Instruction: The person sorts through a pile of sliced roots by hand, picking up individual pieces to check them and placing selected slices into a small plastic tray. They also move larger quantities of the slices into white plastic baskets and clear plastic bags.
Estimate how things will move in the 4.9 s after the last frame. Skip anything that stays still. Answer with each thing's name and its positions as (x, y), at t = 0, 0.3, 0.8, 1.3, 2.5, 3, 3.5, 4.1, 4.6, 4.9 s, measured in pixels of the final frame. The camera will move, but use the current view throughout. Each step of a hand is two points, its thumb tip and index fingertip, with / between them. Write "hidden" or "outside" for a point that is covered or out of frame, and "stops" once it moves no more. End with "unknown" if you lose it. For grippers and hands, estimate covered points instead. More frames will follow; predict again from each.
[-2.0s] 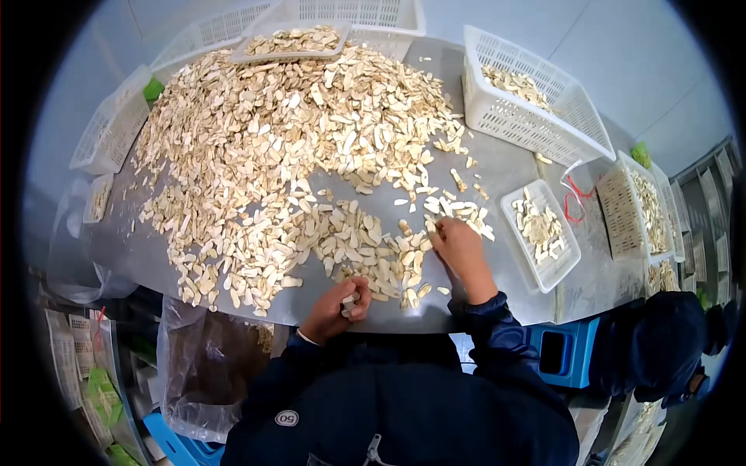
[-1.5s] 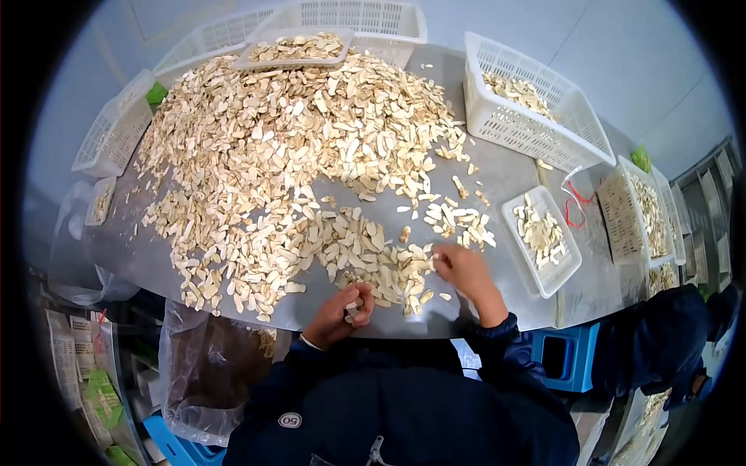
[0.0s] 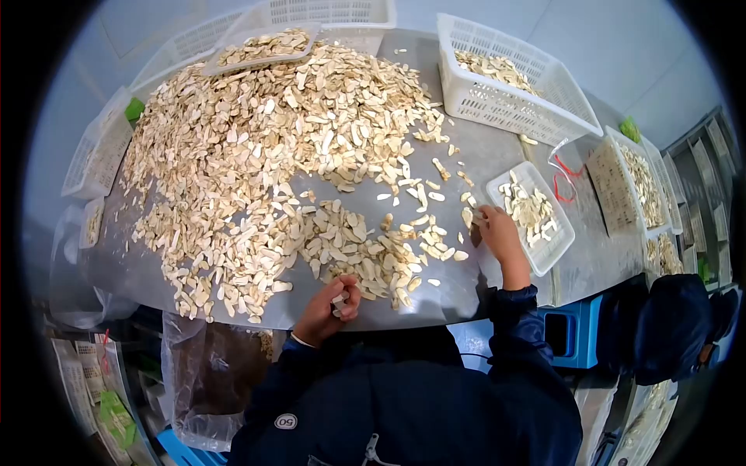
left hand: (338, 284)/(354, 281) (338, 283)/(354, 280) (337, 284)/(354, 280) (337, 283)/(355, 281) (340, 289)/(355, 287) (345, 297)/(355, 297) (336, 288)/(349, 285) (341, 291)/(353, 291) stops
right hand: (482, 218)/(481, 210) (451, 227)/(450, 221) (459, 232)/(456, 223) (448, 237)/(449, 235) (506, 216)/(497, 206) unknown

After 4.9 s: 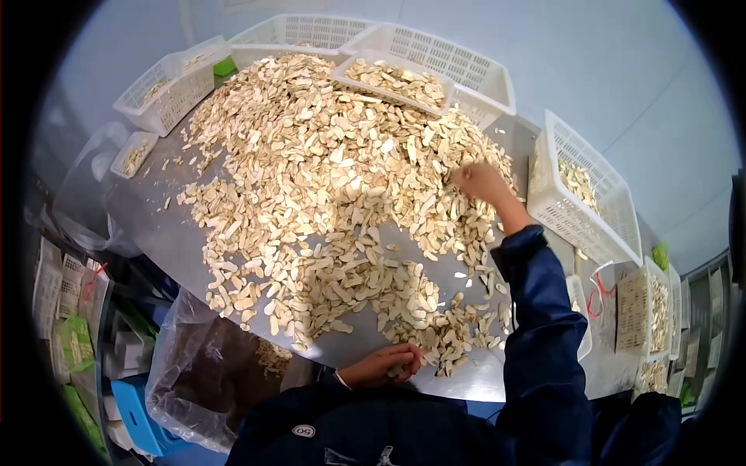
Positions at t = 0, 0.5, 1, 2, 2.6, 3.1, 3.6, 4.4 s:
right hand: (452, 177)/(462, 182) (452, 226)/(461, 230) (455, 159)/(451, 165) (519, 349)/(523, 340) (520, 312)/(521, 300) (520, 281)/(524, 269) (491, 281)/(495, 269) (471, 270)/(475, 268)

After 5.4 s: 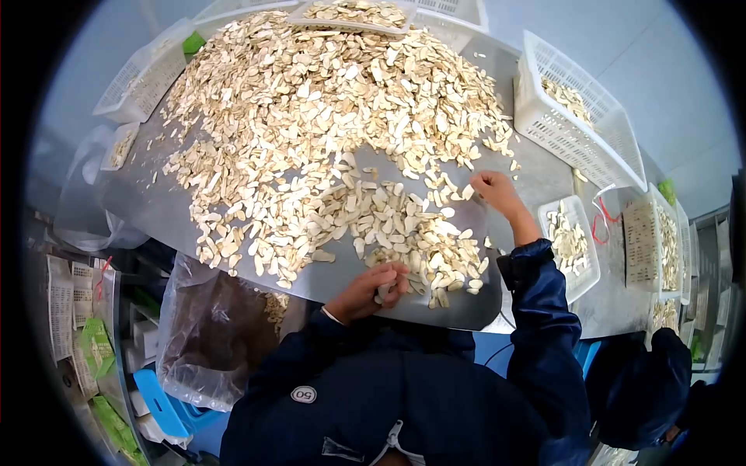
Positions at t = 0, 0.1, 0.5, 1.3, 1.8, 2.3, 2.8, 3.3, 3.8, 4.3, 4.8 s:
pale root slice: (467, 192) (475, 198) (461, 214) hidden hidden hidden hidden hidden hidden hidden hidden
thin root slice: hidden hidden hidden (442, 188) (387, 263) (384, 268) (388, 267) hidden hidden hidden hidden
left hand: (392, 273)/(407, 272) (391, 273)/(407, 272) (389, 274)/(407, 271) (390, 272)/(406, 274) (384, 266)/(398, 283) (388, 271)/(400, 283) (386, 264)/(402, 276) (387, 275)/(402, 272) (378, 262)/(398, 270) stops
right hand: (473, 180)/(477, 192) (475, 183)/(480, 197) (447, 185)/(450, 174) (443, 189)/(448, 190) (399, 267)/(401, 259) (398, 278)/(401, 271) (404, 255)/(407, 252) (408, 163)/(400, 157) (405, 168)/(410, 170) (418, 179)/(414, 172) (398, 155)/(402, 154)

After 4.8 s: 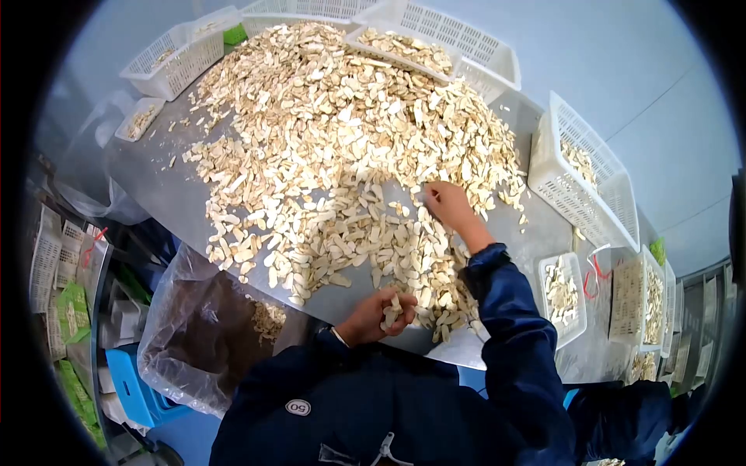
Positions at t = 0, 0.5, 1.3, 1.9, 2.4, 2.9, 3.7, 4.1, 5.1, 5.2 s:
handful of root slices: (392, 315) (394, 317) (392, 319) (393, 319) (400, 324) (477, 318) hidden hidden (515, 339) (548, 339)
left hand: (394, 291)/(415, 303) (400, 301)/(416, 299) (399, 300)/(417, 299) (401, 297)/(413, 306) (409, 309)/(423, 304) (494, 293)/(498, 301) (523, 358)/(525, 356) (524, 363)/(526, 362) (516, 359)/(514, 360) (511, 356)/(510, 357)
right hand: (427, 196)/(429, 196) (435, 212)/(440, 211) (435, 188)/(437, 186) (524, 108)/(513, 106) (510, 320)/(503, 306) (505, 336)/(489, 335) (492, 324)/(488, 320) (480, 319)/(475, 317) (527, 327)/(524, 328) (560, 330)/(556, 328)

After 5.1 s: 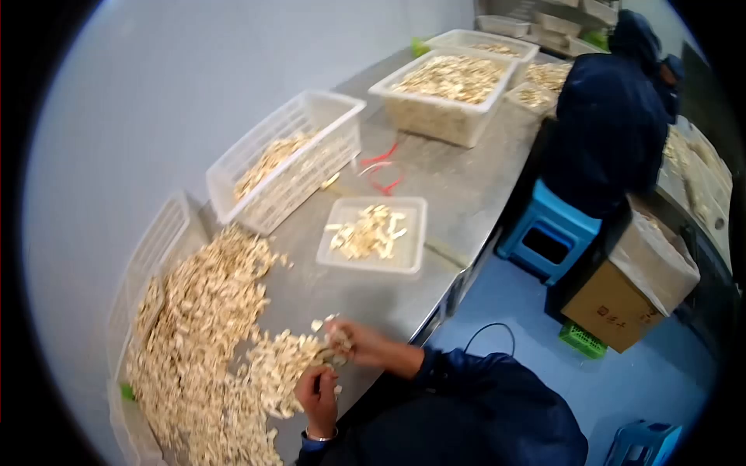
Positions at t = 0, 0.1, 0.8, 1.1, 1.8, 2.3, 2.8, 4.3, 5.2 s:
handful of root slices: (339, 341) (357, 302) hidden hidden hidden hidden hidden hidden hidden
left hand: (324, 372)/(328, 372) (318, 377)/(321, 376) (208, 403)/(213, 403) (138, 419)/(145, 420) (202, 228)/(209, 222) (213, 279)/(217, 276) (298, 427)/(298, 423) outside unknown
right hand: (334, 324)/(331, 330) (354, 283)/(347, 290) (322, 353)/(310, 332) (319, 356)/(306, 333) outside/(263, 451) outside/(269, 457) outside/(274, 460) (153, 447)/(148, 430) unknown

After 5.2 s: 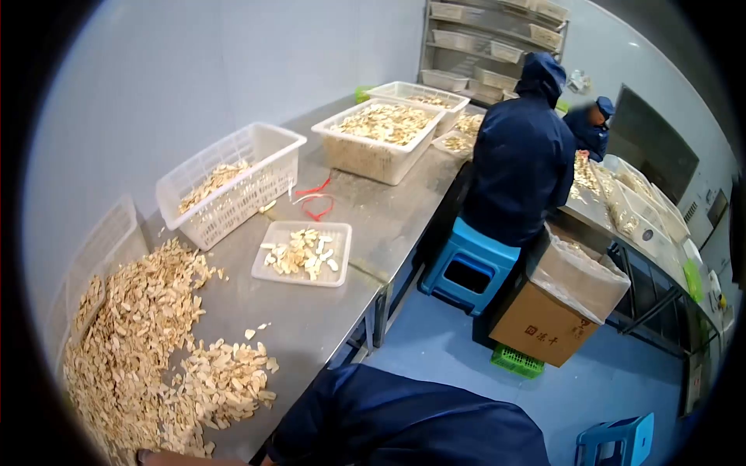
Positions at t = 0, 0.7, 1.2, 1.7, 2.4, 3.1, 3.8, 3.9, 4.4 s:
small heap of root slices: (223, 382) (223, 382) (223, 382) (218, 388) (193, 456) outside outside outside hidden

